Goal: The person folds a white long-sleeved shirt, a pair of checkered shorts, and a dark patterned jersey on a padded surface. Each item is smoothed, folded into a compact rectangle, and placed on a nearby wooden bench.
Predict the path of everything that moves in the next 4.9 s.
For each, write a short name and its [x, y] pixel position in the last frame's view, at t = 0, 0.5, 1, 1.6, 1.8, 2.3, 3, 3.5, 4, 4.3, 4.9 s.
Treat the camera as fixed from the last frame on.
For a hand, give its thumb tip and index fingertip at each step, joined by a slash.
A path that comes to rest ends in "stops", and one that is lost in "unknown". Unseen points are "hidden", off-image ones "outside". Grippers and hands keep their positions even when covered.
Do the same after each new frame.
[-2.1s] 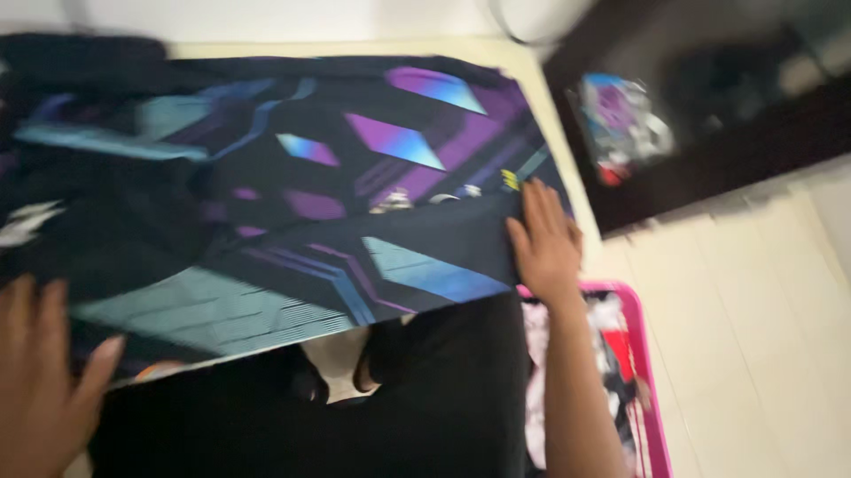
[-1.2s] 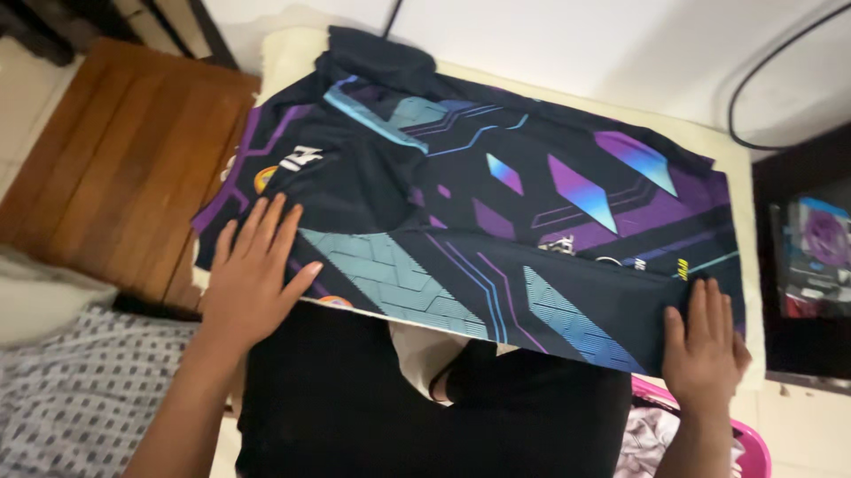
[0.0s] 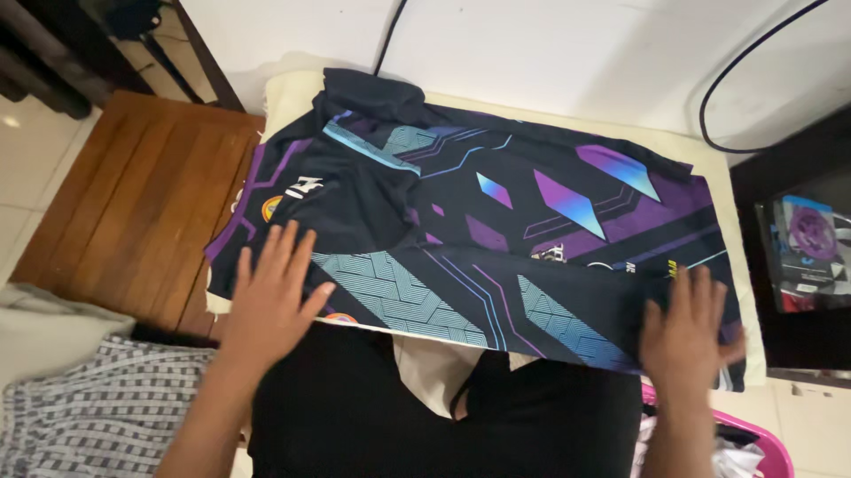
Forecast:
dark patterned jersey: [476, 228] [487, 254] [494, 249] [487, 237] [483, 234] [475, 224] [482, 219] [477, 217] [482, 221] [491, 212] [490, 232]
left hand: [333, 292]/[308, 236] [363, 281]/[348, 232] [349, 149]/[335, 121] [304, 260]/[313, 246] [302, 308]/[311, 293] [318, 262]/[321, 238] [415, 238]/[395, 181] [389, 140]/[366, 107] [383, 94]/[383, 75] [362, 60]/[373, 49] [314, 162]/[337, 143]
right hand: [649, 305]/[679, 270] [399, 226]/[424, 200] [407, 197]/[426, 188] [416, 278]/[407, 269] [422, 287]/[407, 280] [404, 282]/[395, 258] [559, 245]/[580, 204] [644, 185]/[668, 166] [666, 158]/[673, 142] [695, 165]/[692, 154] [718, 254]/[712, 237]

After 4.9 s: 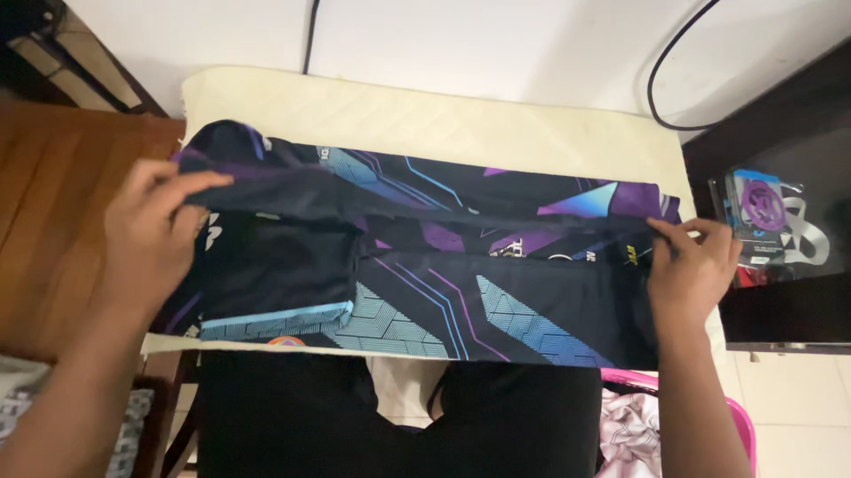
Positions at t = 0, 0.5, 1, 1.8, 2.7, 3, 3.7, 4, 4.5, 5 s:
dark patterned jersey: [419, 252] [422, 270] [423, 272] [414, 282] [412, 274] [409, 284] [415, 289] [418, 285] [435, 278] [424, 280]
left hand: [197, 199]/[221, 175] [207, 306]/[226, 272] [204, 253]/[183, 219] [250, 208]/[216, 188] [342, 339]/[337, 300] [269, 333]/[223, 278] [222, 345]/[219, 326] [232, 269]/[214, 230] [257, 247]/[236, 207] [241, 255]/[218, 224]
right hand: [660, 243]/[653, 227] [658, 277]/[654, 265] [664, 284]/[646, 281] [589, 270]/[624, 237] [565, 249]/[589, 213] [582, 260]/[604, 228] [335, 321]/[340, 300] [360, 276]/[379, 253] [376, 214]/[393, 183] [374, 250]/[391, 214]

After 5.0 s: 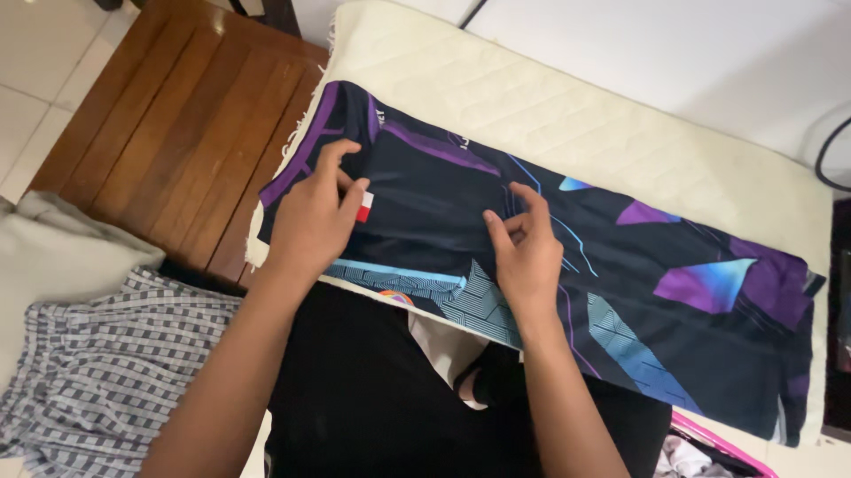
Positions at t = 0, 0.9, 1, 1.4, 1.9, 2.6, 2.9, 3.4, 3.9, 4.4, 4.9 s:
dark patterned jersey: [532, 263] [521, 266] [528, 268] [553, 277] [589, 292] [544, 274] [525, 256] [495, 242] [508, 244] [480, 231] [481, 238]
left hand: [366, 185]/[352, 149] [439, 242]/[437, 188] [447, 240]/[445, 189] [584, 306]/[596, 286] [606, 324]/[612, 302] [703, 377]/[725, 326] [688, 236]/[689, 242] [689, 254]/[666, 214] [651, 279]/[638, 244] [607, 240]/[601, 196] [626, 299]/[620, 232]
right hand: [486, 218]/[514, 188] [722, 343]/[764, 322] [760, 367]/[804, 345] [806, 381]/[819, 370] [838, 415]/outside [781, 339]/[799, 336] [656, 320]/[689, 284] [744, 376]/[760, 363] [704, 353]/[734, 325] [570, 353]/[570, 322] [657, 324]/[665, 304]

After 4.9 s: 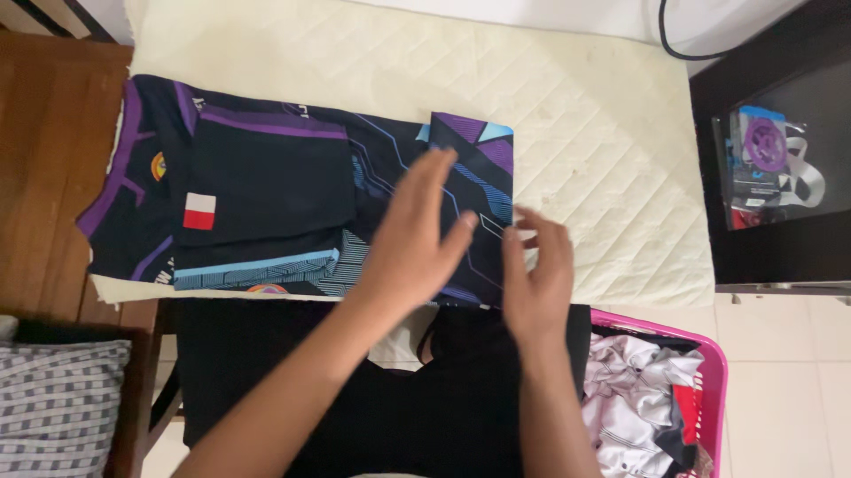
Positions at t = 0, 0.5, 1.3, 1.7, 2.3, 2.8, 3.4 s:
dark patterned jersey: [306, 197] [311, 192] [260, 186] [249, 198] [266, 194] [264, 199] [405, 206]
left hand: [470, 217]/[443, 151] [488, 253]/[462, 188] [347, 215]/[328, 149] [331, 272]/[310, 188] [344, 293]/[346, 259] [349, 298]/[352, 265] [485, 336]/[489, 290]
right hand: [507, 233]/[514, 211] [490, 206]/[497, 190] [406, 182]/[394, 170] [357, 196]/[358, 151] [428, 198]/[443, 181] [397, 205]/[429, 173] [535, 223]/[566, 199]

